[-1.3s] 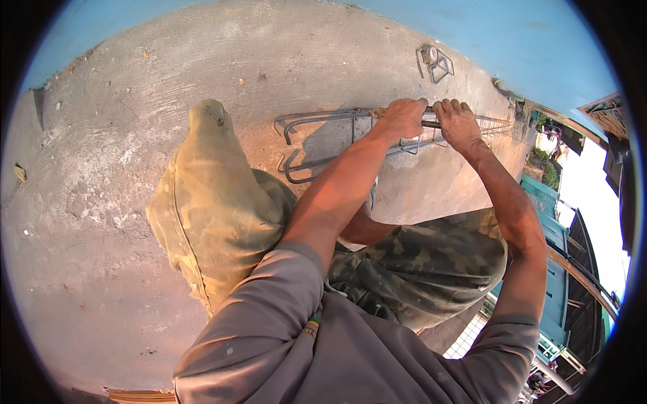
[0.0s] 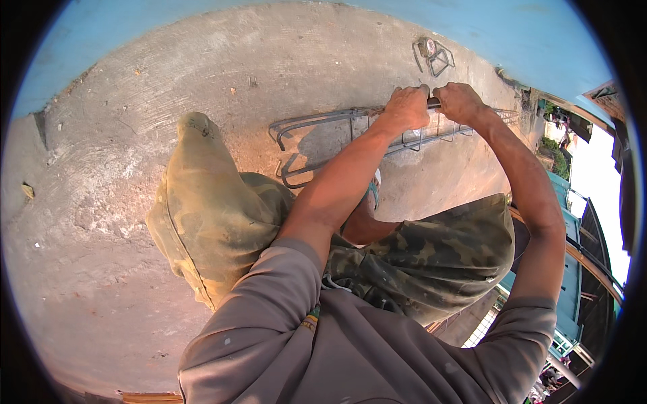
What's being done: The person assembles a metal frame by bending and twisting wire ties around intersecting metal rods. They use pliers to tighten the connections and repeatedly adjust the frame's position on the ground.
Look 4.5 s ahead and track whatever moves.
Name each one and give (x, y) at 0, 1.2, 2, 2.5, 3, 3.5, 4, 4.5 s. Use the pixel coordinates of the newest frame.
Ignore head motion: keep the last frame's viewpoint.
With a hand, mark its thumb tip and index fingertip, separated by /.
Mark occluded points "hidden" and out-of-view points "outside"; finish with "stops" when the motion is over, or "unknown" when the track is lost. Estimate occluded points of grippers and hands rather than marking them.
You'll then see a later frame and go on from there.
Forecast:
long pliers with black and orange handles: (433, 103) (403, 110) (449, 68) stops
thin wire tie: hidden (401, 81) (431, 81) (436, 100) (411, 125) (459, 115) (475, 105) (528, 161)
left hand: (420, 111)/(421, 97) (410, 85)/(397, 80) (436, 73)/(429, 77) (442, 90)/(434, 95) (407, 109)/(392, 99) (411, 85)/(406, 65) (407, 84)/(397, 70) (526, 178)/(522, 170)
right hand: (440, 107)/(442, 99) (428, 147)/(427, 159) (461, 91)/(452, 78) (440, 105)/(433, 102) (415, 130)/(409, 129) (459, 114)/(455, 113) (477, 108)/(473, 104) (528, 165)/(527, 163)

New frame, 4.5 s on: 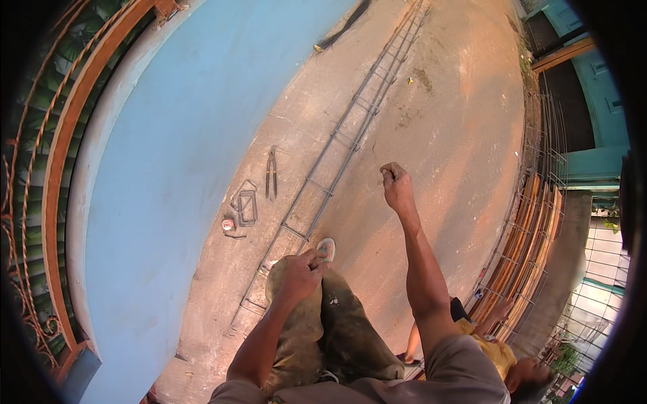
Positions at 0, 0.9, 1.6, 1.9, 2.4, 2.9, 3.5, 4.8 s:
long steel rebar cage: (332, 167) (332, 167) (352, 159) (344, 154) (343, 154) (344, 149) (355, 144) (344, 161)
thin wire tie: (382, 167) (387, 116) (359, 125) (349, 128) (333, 133) hidden hidden hidden
left hand: (326, 266)/(322, 256) (426, 266)/(416, 268) (327, 146)/(326, 142) (330, 135)/(327, 137) (331, 130)/(330, 133) (335, 131)/(334, 130) (337, 129)/(337, 128) (331, 145)/(325, 141)
right hand: (387, 172)/(384, 171) (387, 115)/(386, 117) (362, 127)/(361, 130) (352, 134)/(350, 137) (334, 132)/(335, 135) (338, 130)/(338, 133) (340, 130)/(337, 131) (333, 147)/(333, 146)

